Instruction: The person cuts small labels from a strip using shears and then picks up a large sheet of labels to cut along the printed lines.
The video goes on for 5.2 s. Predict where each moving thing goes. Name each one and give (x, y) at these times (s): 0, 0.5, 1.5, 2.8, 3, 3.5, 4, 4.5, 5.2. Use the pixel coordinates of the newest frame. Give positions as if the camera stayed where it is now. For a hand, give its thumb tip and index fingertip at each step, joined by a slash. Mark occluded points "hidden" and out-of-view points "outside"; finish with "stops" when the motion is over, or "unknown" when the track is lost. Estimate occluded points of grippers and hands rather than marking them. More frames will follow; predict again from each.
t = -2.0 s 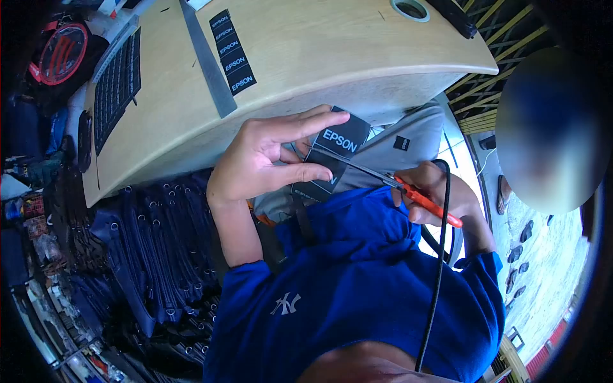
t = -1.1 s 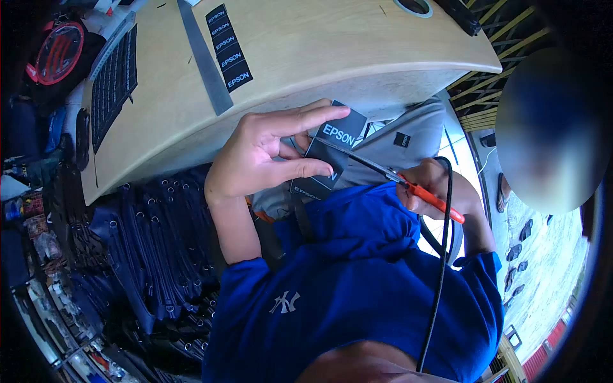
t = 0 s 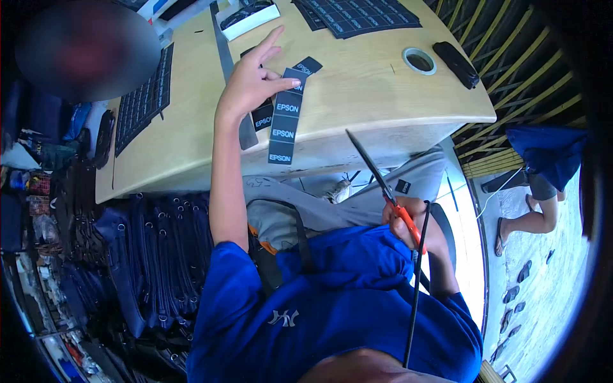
orange-handled shears: (389, 194) (384, 158) (376, 202) (384, 217) (384, 216) (385, 216) (390, 193) (396, 165) (389, 201)
black EPSON label strip: (286, 117) (340, 178) (308, 192) (325, 204) (324, 204) (300, 178) (308, 121) (362, 188) (326, 178)
small black EPSON label: hidden hidden hidden hidden hidden (316, 120) (310, 61) stops
left hand: (297, 84)/(284, 32) (348, 167)/(335, 115) (312, 189)/(306, 145) (326, 214)/(341, 169) (325, 213)/(339, 168) (309, 161)/(315, 115) (310, 121)/(283, 59) (357, 190)/(332, 130) (327, 198)/(322, 145)
right hand: (386, 226)/(390, 226) (351, 183)/(359, 172) (378, 231)/(374, 214) (386, 243)/(403, 236) (385, 240)/(405, 235) (380, 237)/(404, 235) (380, 221)/(381, 215) (364, 181)/(375, 182) (396, 238)/(383, 217)

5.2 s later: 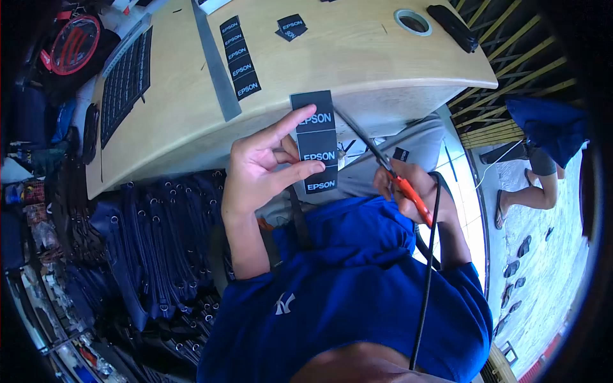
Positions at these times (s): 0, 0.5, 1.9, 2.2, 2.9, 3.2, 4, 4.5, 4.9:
orange-handled shears: (388, 168) (388, 192) (389, 188) (388, 167) (378, 135) (391, 141) (389, 199) (383, 203) (382, 202)
black EPSON label strip: (316, 144) (327, 180) (294, 72) (288, 75) (348, 166) (342, 165) (307, 170) (326, 182) (327, 181)
left hand: (318, 166)/(310, 108) (318, 205)/(341, 154) (292, 77)/(289, 33) (290, 77)/(265, 31) (351, 173)/(331, 112) (342, 178)/(323, 135) (302, 196)/(315, 150) (313, 208)/(337, 167) (316, 208)/(339, 164)
right hand: (398, 209)/(382, 186) (404, 239)/(394, 206) (390, 215)/(409, 209) (386, 208)/(384, 192) (366, 186)/(351, 146) (346, 162)/(361, 161) (400, 241)/(393, 209) (392, 241)/(394, 215) (391, 232)/(405, 216)

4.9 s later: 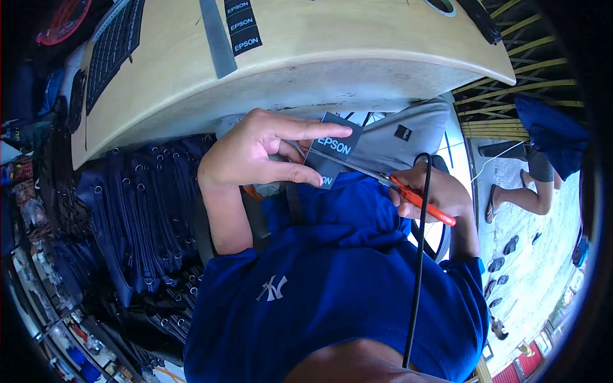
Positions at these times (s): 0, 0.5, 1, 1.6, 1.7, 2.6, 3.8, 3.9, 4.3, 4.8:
orange-handled shears: (389, 181) (386, 175) (418, 155) (368, 129) (364, 124) (374, 115) (357, 147) stops
black EPSON label strip: (330, 152) (316, 153) (323, 11) stops
black EPSON label strip: (241, 18) (241, 18) (241, 18) (244, 9) (258, 26) (324, 120) (315, 117) stops
small black EPSON label: hidden (331, 116) outside stops
left hand: (317, 181)/(350, 133) (306, 162)/(335, 117) outside (248, 16)/(245, 8) (257, 35)/(258, 22) (323, 142)/(313, 98) (324, 135)/(298, 78) (321, 134)/(295, 77) (322, 135)/(296, 77) (325, 139)/(299, 80)
right hand: (398, 217)/(410, 200) (386, 205)/(407, 199) (440, 185)/(393, 176) (353, 144)/(353, 150) (337, 154)/(344, 149) (329, 139)/(339, 126) (363, 201)/(341, 162) (361, 205)/(341, 163) (356, 200)/(340, 168) (346, 181)/(349, 178)

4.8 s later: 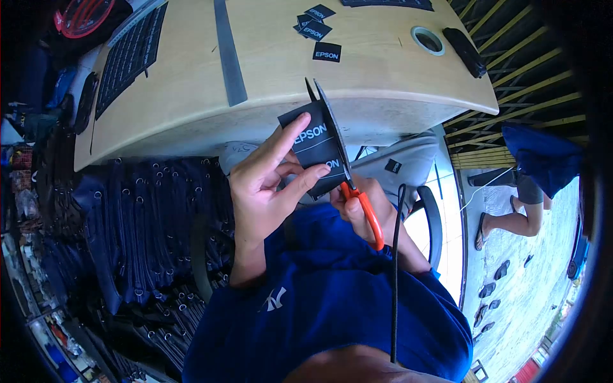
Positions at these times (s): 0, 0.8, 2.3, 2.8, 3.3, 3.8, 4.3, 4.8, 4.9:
orange-handled shears: (348, 178) (369, 159) (358, 204) (358, 202) (355, 202) (355, 201) (358, 199) (362, 204) (365, 199)
black EPSON label strip: (315, 151) (318, 163) (302, 180) (297, 180) (291, 186) (288, 186) (279, 192) (254, 82) (249, 83)
small black EPSON label: hidden hidden hidden hidden hidden hidden (300, 151) (251, 23) (232, 28)
left hand: (322, 167)/(304, 117) (323, 189)/(313, 131) (290, 206)/(318, 156) (286, 201)/(313, 150) (285, 202)/(312, 152) (283, 201)/(310, 149) (280, 196)/(307, 147) (266, 57)/(276, 7) (260, 51)/outside
right hand: (339, 203)/(341, 203) (347, 205)/(345, 164) (373, 245)/(362, 221) (378, 241)/(363, 221) (373, 242)/(362, 223) (361, 236)/(366, 222) (351, 226)/(372, 221) (357, 229)/(377, 226) (361, 229)/(373, 225)

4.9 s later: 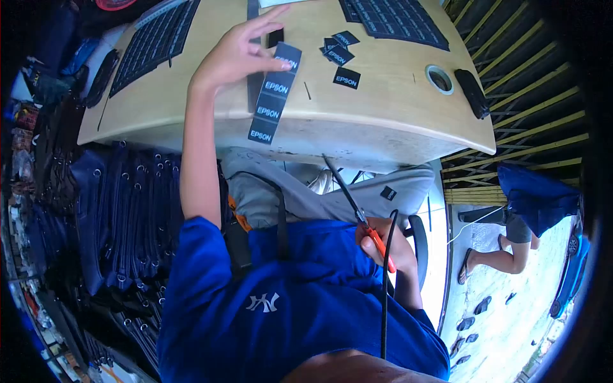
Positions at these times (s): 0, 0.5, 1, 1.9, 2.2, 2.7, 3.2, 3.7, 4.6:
orange-handled shears: (362, 218) (373, 180) (371, 171) (368, 225) stops
black EPSON label strip: (274, 94) (334, 174) (338, 174) (316, 203) (314, 212) (312, 217) (313, 217) (312, 216) (310, 213)
left hand: (290, 66)/(291, 9) (334, 181)/(334, 125) (330, 188)/(332, 157) (303, 224)/(324, 174) (306, 227)/(330, 175) (304, 226)/(330, 179) (306, 225)/(331, 178) (305, 225)/(332, 179) (301, 223)/(328, 178)
right hand: (356, 245)/(366, 244) (332, 205)/(345, 185) (348, 194)/(352, 184) (382, 265)/(364, 240) (376, 263)/(364, 243) (374, 251)/(366, 242) (375, 269)/(368, 243) (373, 261)/(375, 246) (363, 254)/(379, 242)

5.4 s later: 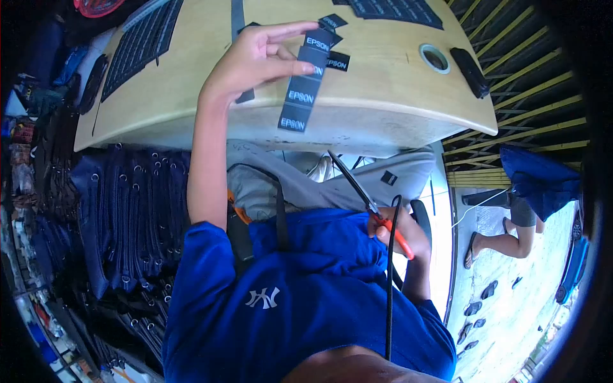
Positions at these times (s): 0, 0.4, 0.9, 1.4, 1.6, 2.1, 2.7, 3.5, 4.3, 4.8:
orange-handled shears: (375, 211) (361, 192) (392, 148) (390, 146) (388, 152) (376, 210) (371, 220) (366, 215) stops
black EPSON label strip: (302, 91) (273, 77) (324, 159) (325, 158) (317, 159) (297, 168) (301, 171) (314, 188) stops
small black EPSON label: (319, 41) (280, 33) (280, 33) (280, 33) (280, 33) hidden hidden hidden hidden hidden
left hand: (309, 74)/(315, 27) (272, 57)/(246, 8) (326, 152)/(317, 76) (328, 173)/(328, 134) (322, 175)/(324, 128) (293, 190)/(305, 129) (295, 193)/(317, 135) (311, 203)/(339, 157) stops
right hand: (367, 236)/(375, 233) (355, 227)/(343, 211) (334, 169)/(347, 151) (338, 156)/(345, 154) (370, 183)/(355, 156) (374, 246)/(373, 224) (397, 274)/(366, 228) (394, 258)/(360, 232) (393, 254)/(362, 232) (394, 251)/(365, 233)

